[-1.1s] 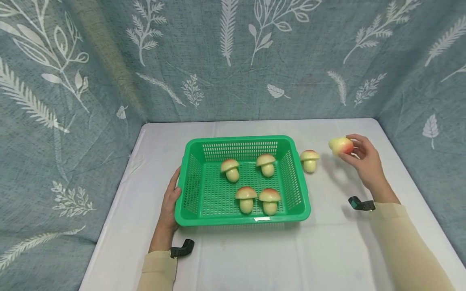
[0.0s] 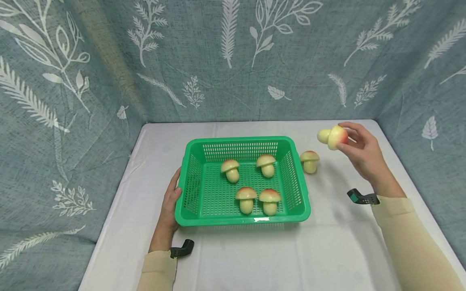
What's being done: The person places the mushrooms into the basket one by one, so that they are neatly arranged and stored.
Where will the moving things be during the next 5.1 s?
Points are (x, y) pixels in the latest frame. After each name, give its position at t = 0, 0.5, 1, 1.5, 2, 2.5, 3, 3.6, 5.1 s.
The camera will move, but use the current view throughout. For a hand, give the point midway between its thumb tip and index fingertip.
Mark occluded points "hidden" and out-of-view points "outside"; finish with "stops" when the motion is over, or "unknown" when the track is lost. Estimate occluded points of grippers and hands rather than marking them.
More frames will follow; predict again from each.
cream mushroom with reddish cap: (334, 137) (329, 138) (323, 140) (314, 140) (305, 139) (292, 138) (279, 137) (258, 145) (228, 166)
right hand: (324, 136) (321, 133) (316, 133) (307, 131) (298, 130) (285, 128) (270, 127) (249, 135) (216, 157)

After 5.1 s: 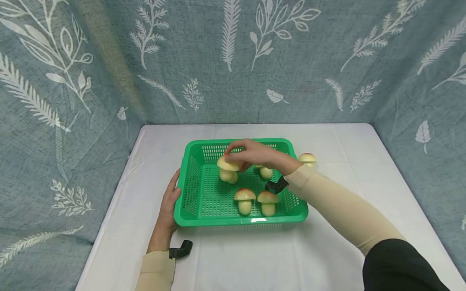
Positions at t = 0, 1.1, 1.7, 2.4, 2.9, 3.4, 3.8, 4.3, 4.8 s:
cream mushroom with reddish cap: (228, 167) (218, 189) (217, 197) (217, 201) stops
right hand: (216, 158) (205, 180) (204, 187) (207, 190) (207, 190) (207, 189) (208, 188) (210, 172) (212, 166)

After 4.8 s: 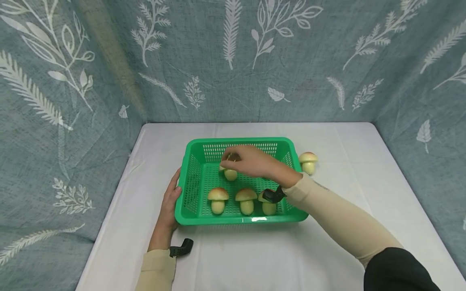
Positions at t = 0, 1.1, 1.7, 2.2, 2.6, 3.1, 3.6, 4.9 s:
right hand: (213, 163) (249, 146) (277, 143) (311, 147) (326, 149) (332, 144) (327, 145) (301, 152)

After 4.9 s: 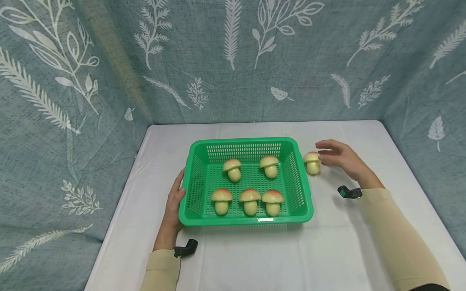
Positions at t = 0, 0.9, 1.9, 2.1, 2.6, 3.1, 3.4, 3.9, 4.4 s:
cream mushroom with reddish cap: (312, 162) (312, 163) (322, 154) (323, 150) (318, 143) (305, 138) (296, 136) (283, 138) (274, 141)
right hand: (306, 151) (300, 157) (311, 147) (312, 145) (308, 137) (294, 132) (287, 131) (273, 132) (264, 135)

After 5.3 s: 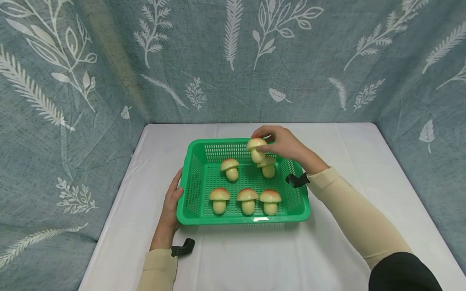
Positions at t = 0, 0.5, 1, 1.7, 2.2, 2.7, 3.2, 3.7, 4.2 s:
cream mushroom with reddish cap: (257, 150) (251, 159) (249, 168) (246, 173) stops
right hand: (244, 144) (237, 154) (235, 162) (232, 167) stops

